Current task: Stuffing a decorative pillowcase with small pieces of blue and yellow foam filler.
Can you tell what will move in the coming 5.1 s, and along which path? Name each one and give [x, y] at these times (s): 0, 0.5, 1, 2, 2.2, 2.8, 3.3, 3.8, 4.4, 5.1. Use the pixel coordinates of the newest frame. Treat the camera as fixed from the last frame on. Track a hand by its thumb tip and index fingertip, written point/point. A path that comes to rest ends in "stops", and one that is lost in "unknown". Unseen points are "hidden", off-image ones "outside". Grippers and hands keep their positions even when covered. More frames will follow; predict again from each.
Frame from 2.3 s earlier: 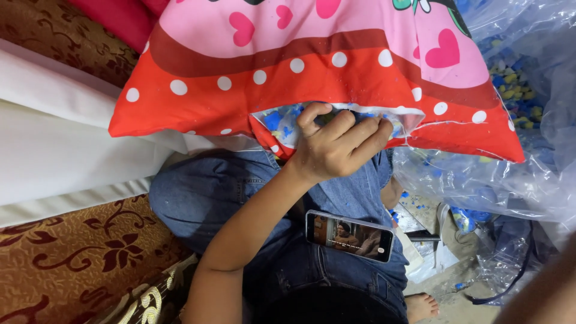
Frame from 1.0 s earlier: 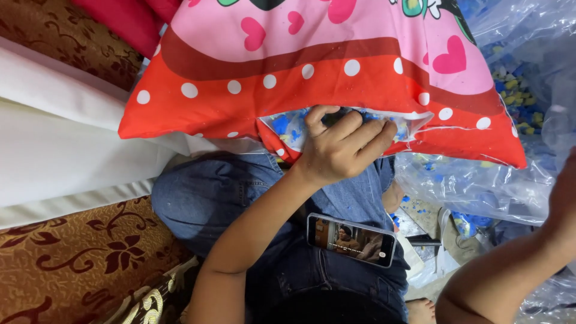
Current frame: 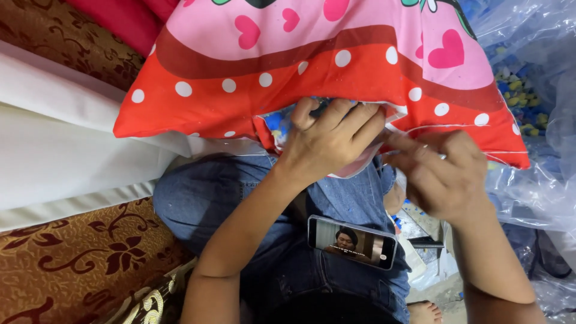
sewing needle with white thread: [389, 151] [417, 110] [403, 111] [395, 102] [392, 106] [380, 138] [371, 195] [455, 184] [453, 173] [396, 208]
left hand: [382, 122]/[385, 101] [372, 121]/[373, 120] [370, 120]/[372, 123] [377, 112]/[385, 101] [376, 114]/[383, 105] [374, 116]/[379, 105] [377, 118]/[382, 106] [377, 121]/[387, 111] [376, 122]/[386, 110] [373, 122]/[382, 110]
right hand: [399, 159]/[391, 160] [434, 114]/[422, 112] [413, 115]/[412, 112] [410, 100]/[404, 93] [407, 108]/[397, 102] [390, 132]/[399, 130] [381, 227]/[385, 226] [517, 186]/[549, 166] [452, 210]/[472, 188] [396, 248]/[398, 239]

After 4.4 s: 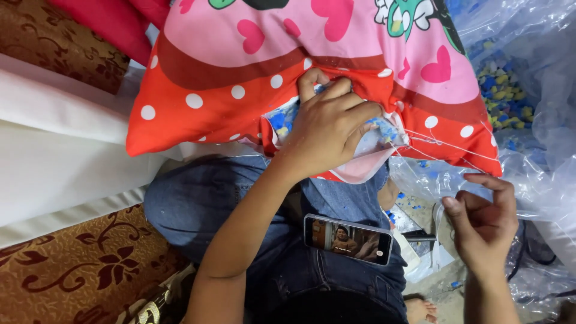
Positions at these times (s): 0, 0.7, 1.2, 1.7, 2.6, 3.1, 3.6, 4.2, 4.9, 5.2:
sewing needle with white thread: [445, 171] [391, 208] [397, 212] [398, 226] [396, 140] [427, 159] [430, 187] [384, 146] [431, 146] [421, 150]
left hand: [372, 124]/[381, 112] [369, 124]/[378, 112] [368, 123]/[376, 112] [364, 122]/[377, 113] [366, 130]/[371, 126] [362, 130]/[376, 121] [371, 144]/[380, 128] [340, 143]/[341, 129] [369, 134]/[393, 113] [387, 142]/[399, 118]
right hand: [445, 207]/[464, 186] [392, 246]/[395, 238] [403, 226]/[402, 230] [407, 236]/[407, 237] [406, 137]/[408, 140] [442, 168]/[443, 165] [432, 196]/[433, 196] [377, 149]/[389, 128] [426, 145]/[419, 146] [418, 144]/[410, 142]

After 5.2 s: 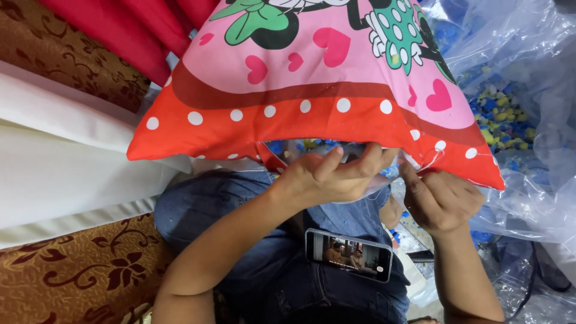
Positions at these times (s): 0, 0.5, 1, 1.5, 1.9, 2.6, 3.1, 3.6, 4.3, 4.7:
pink and red cartoon pillow: [319, 83] [315, 86] [315, 81] [314, 81] [312, 81] [321, 84] [324, 91] [317, 92] stops
sewing needle with white thread: [419, 167] [417, 152] [406, 158] [424, 164] [417, 168] [415, 145] [395, 165] [367, 189] [371, 171] [368, 166]
left hand: [383, 159]/[394, 137] [353, 156]/[354, 151] [348, 150]/[345, 155] [331, 139]/[335, 142] [337, 147]/[342, 143] [377, 139]/[386, 120] [368, 139]/[385, 123] [362, 140]/[382, 124] [364, 143]/[379, 129] [365, 142]/[380, 127]
right hand: [416, 161]/[407, 160] [401, 162]/[402, 159] [411, 158]/[413, 155] outside/[556, 179] [439, 169]/[448, 173] [418, 146]/[420, 135] [393, 167]/[412, 158] [367, 194]/[375, 198] [378, 172]/[369, 171] [376, 168]/[367, 167]

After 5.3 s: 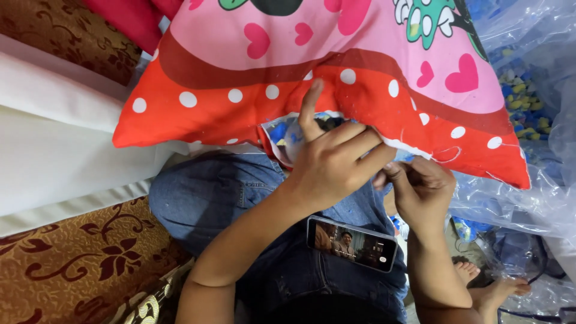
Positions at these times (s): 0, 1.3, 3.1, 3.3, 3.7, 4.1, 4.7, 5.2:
pink and red cartoon pillow: [324, 72] [324, 70] [323, 67] [337, 65] [341, 62] [341, 66] [337, 60] [337, 65]
sewing needle with white thread: [389, 166] [436, 162] [441, 154] [398, 151] [425, 155] [445, 164] [436, 161] [422, 155]
left hand: [392, 150]/[394, 144] [381, 143]/[383, 151] [383, 132]/[384, 139] [382, 132]/[391, 119] [392, 142]/[403, 106] [376, 129]/[405, 121] [415, 150]/[425, 131] [399, 145]/[398, 140]
right hand: [385, 160]/[388, 164] [435, 162]/[443, 158] [510, 185]/[516, 181] [393, 155]/[409, 137] [438, 145]/[435, 145] [442, 159]/[440, 166] [432, 158]/[426, 168] [425, 157]/[429, 154]

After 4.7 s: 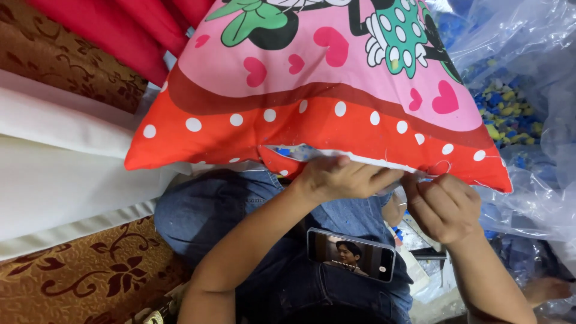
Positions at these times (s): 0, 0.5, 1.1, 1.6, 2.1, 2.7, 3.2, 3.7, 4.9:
pink and red cartoon pillow: [320, 85] [320, 89] [317, 90] [316, 89] [317, 90] [316, 88] [315, 90] [315, 91] [310, 93]
sewing needle with white thread: [419, 174] [405, 168] [396, 161] [387, 156] [378, 153] [383, 141] [373, 157] [327, 236] [308, 242]
left hand: [396, 164]/[404, 146] [379, 160]/[379, 155] [371, 158]/[372, 162] [372, 155]/[370, 160] [365, 149]/[367, 151] [367, 142]/[371, 139] [360, 144]/[372, 137] [360, 145]/[376, 136] [360, 150]/[371, 142]
right hand: [414, 170]/[410, 180] [408, 169]/[411, 167] [425, 173]/[404, 160] [401, 164]/[390, 150] [396, 163]/[384, 150] [395, 147]/[391, 137] [375, 162]/[385, 171] [309, 297]/[305, 294] [283, 285]/[286, 285]

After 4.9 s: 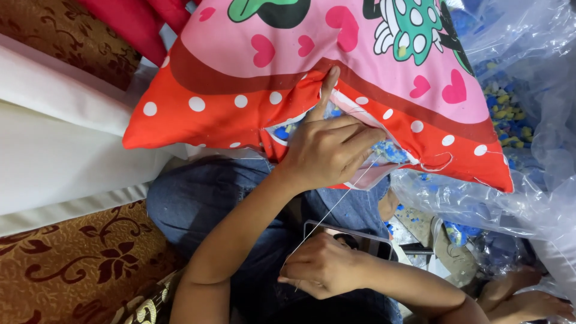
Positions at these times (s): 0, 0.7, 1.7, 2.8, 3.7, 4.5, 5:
sewing needle with white thread: [311, 234] [396, 172] [362, 169] [376, 173] [375, 149] [424, 162] [440, 166]
left hand: [371, 141]/[384, 131] [379, 129]/[386, 126] [364, 131]/[375, 125] [362, 152]/[373, 154] [372, 152]/[375, 155] [365, 149]/[371, 149] [375, 151]/[376, 153]
right hand: [285, 277]/[288, 277] [427, 157]/[423, 143] [374, 166]/[364, 171] [379, 165]/[376, 181] [379, 155]/[383, 139] unknown

